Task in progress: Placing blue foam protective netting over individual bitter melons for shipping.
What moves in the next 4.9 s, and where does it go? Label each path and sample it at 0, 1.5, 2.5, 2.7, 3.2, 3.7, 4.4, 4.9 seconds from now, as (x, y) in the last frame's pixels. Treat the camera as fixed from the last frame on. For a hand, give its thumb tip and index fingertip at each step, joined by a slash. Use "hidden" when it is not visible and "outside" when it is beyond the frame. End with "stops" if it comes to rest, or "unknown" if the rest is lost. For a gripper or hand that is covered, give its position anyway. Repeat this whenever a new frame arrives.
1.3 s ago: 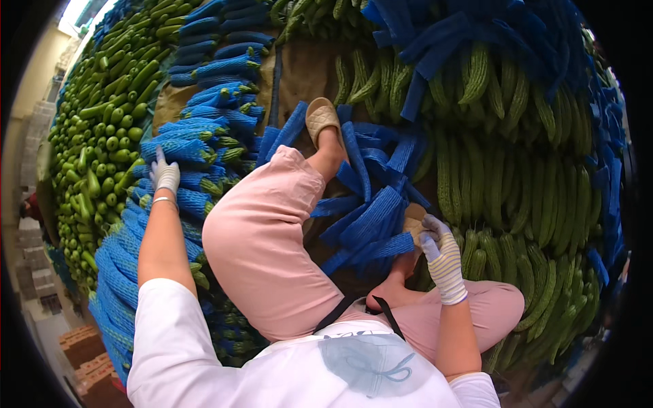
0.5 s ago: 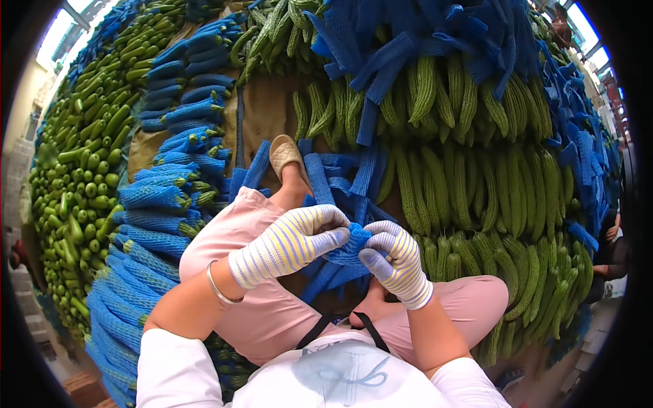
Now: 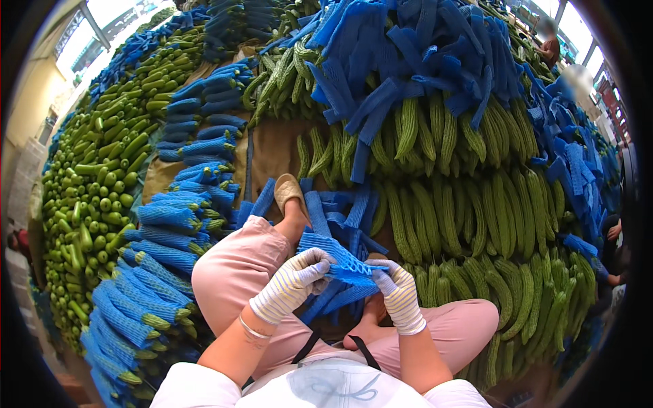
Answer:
blue foam net sleeve: (338, 258) (352, 246) (323, 272) (320, 282) (334, 297) (324, 294) (361, 266) (279, 243)
green bitter melon: hidden hidden (389, 214) (389, 214) (395, 207) (361, 251) (361, 274) (265, 252)
left hand: (325, 263)/(328, 264) (360, 254)/(365, 247) (355, 269)/(357, 249) (359, 272)/(362, 253) (370, 290)/(376, 271) (358, 280)/(357, 253) (337, 329)/(343, 297) (275, 265)/(282, 239)
right hand: (373, 271)/(366, 266) (354, 268)/(354, 264) (329, 305)/(325, 304) (393, 243)/(404, 231) (400, 246)/(416, 229) (361, 274)/(356, 271) (383, 248)/(374, 249) (379, 274)/(352, 232)

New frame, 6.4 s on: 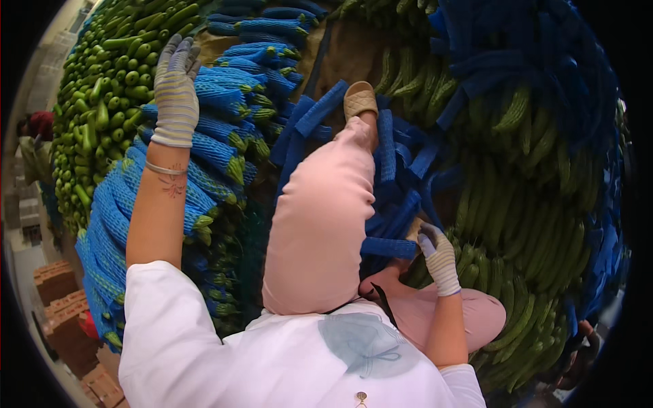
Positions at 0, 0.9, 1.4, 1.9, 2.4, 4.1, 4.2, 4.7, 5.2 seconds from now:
blue foam net sleeve: (389, 248) (424, 203) (398, 207) (413, 207) (434, 220) (393, 245) (395, 245) (387, 249) (414, 250)
green bitter melon: hidden hidden hidden hidden (488, 208) (470, 187) (466, 193) (464, 221) (419, 260)
left hand: (186, 48)/(185, 39) (437, 230)/(435, 217) (442, 247)/(438, 244) (425, 266)/(439, 252) (409, 228)/(419, 222) (434, 234)/(443, 201) (433, 237)/(442, 202) (429, 235)/(429, 204) (391, 284)/(408, 257)
right hand: (422, 238)/(424, 226) (431, 238)/(438, 218) (448, 252)/(437, 219) (433, 238)/(431, 228) (412, 245)/(412, 241) (451, 214)/(463, 215) (456, 201)/(448, 205) (436, 238)/(430, 236) (462, 209)/(453, 208)

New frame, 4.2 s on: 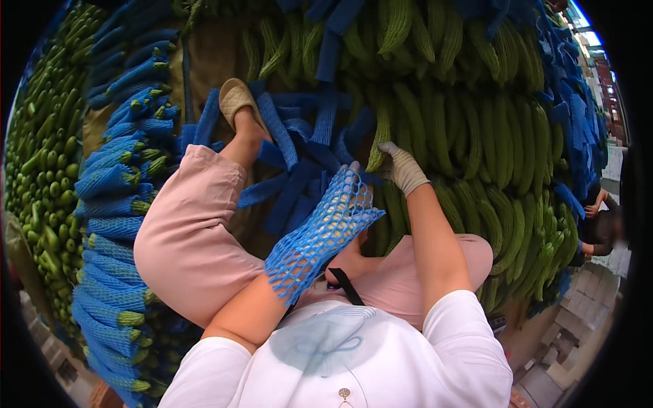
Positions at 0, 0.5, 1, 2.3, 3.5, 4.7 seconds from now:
blue foam net sleeve: (320, 233) (306, 252) (336, 236) (103, 183) stops
green bitter melon: (381, 136) (361, 187) (335, 249) (107, 183) stops
blue foam net sleeve: hidden hidden hidden (344, 190) (329, 212) (337, 207)
left hand: (362, 202)/(352, 162) (347, 209)/(335, 174) (322, 284)/(327, 247) (92, 183)/(85, 191) (308, 225)/(307, 212) (340, 210)/(348, 195)
right hand: (380, 146)/(375, 153) (357, 208)/(351, 207) (385, 154)/(377, 156) (315, 219)/(321, 198) (366, 210)/(360, 196) (304, 264)/(300, 251)

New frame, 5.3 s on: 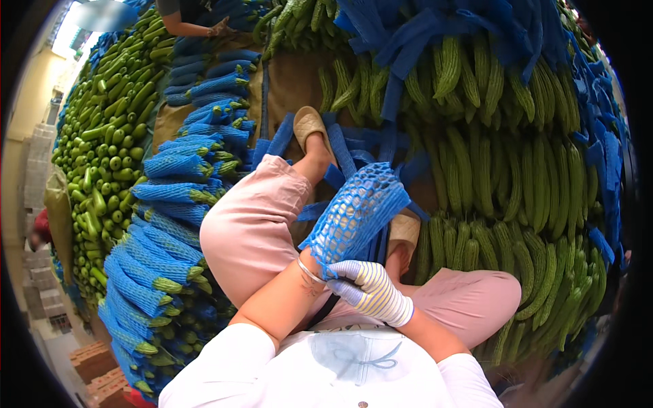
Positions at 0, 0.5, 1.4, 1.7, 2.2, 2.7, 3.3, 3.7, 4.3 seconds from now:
blue foam net sleeve: (355, 216) (325, 237) (353, 254) (347, 247) (345, 250) (368, 238) (406, 222) (273, 179) (188, 182)
green bitter melon: (462, 173) (462, 173) (453, 157) (447, 159) (412, 182) (373, 238) (409, 236) (262, 215) (190, 188)
left hand: (376, 223)/(388, 199) (354, 210)/(369, 192) (382, 220)/(388, 203) (398, 216)/(386, 187) (399, 237)/(386, 193) (372, 233)/(385, 220) (353, 260)/(360, 265) (259, 203)/(285, 185) (196, 183)/(186, 179)
right hand: (330, 288)/(326, 275) (440, 173)/(441, 169) (453, 194)/(469, 183) (448, 166)/(444, 169) (408, 211)/(392, 205) (415, 189)/(413, 191) (418, 226)/(401, 215) (413, 250)/(392, 193) (407, 238)/(406, 223)

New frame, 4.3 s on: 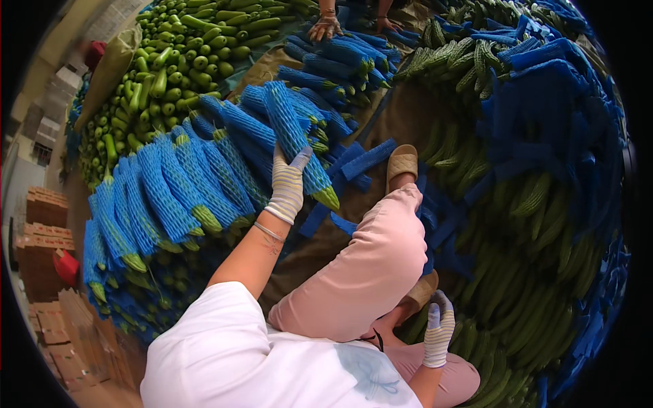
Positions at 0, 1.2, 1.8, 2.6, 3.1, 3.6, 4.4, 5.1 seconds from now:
blue foam net sleeve: (294, 138) (278, 112) stops
green bitter melon: (299, 147) (282, 116) stops
blue foam net sleeve: hidden (425, 251) (448, 232) (445, 293) (438, 299) (439, 302) (431, 293) (421, 284)
left hand: (307, 147)/(294, 135) (456, 217)/(481, 188) (445, 258)/(461, 235) (439, 310)/(436, 308) (435, 315)/(444, 306) (419, 296)/(428, 288) (420, 299)/(437, 288) (424, 297)/(441, 287)
right hand: (435, 305)/(438, 293) (423, 279)/(432, 269) (453, 254)/(446, 248) (436, 316)/(437, 304) (429, 302)/(429, 295) (411, 312)/(414, 309) (391, 329)/(395, 324) (407, 310)/(404, 306)

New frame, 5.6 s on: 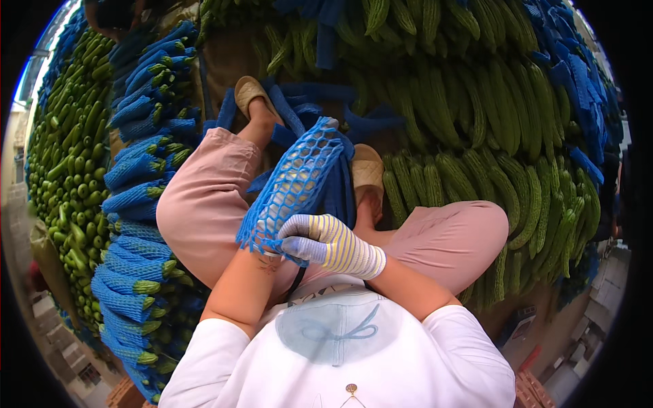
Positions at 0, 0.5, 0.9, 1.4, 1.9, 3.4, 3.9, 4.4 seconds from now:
blue foam net sleeve: (292, 187) (300, 210) (315, 213) (306, 219) (346, 183) (127, 206) stops
green bitter melon: hidden (407, 102) (403, 118) (358, 147) (338, 194) (136, 205) stops
blue foam net sleeve: hidden hidden hidden hidden hidden hidden (338, 186) (304, 194)
left hand: (317, 184)/(325, 156) (324, 159)/(323, 141) (358, 177)/(348, 149) (351, 187)/(339, 151) (324, 229)/(323, 195) (128, 191)/(116, 190) (240, 162)/(243, 132) (281, 175)/(286, 154)
right hand: (285, 247)/(279, 247) (405, 136)/(422, 123) (395, 121)/(400, 122) (359, 175)/(342, 169) (378, 141)/(378, 144) (354, 180)/(356, 163) (327, 188)/(332, 170) (324, 192)/(321, 191)

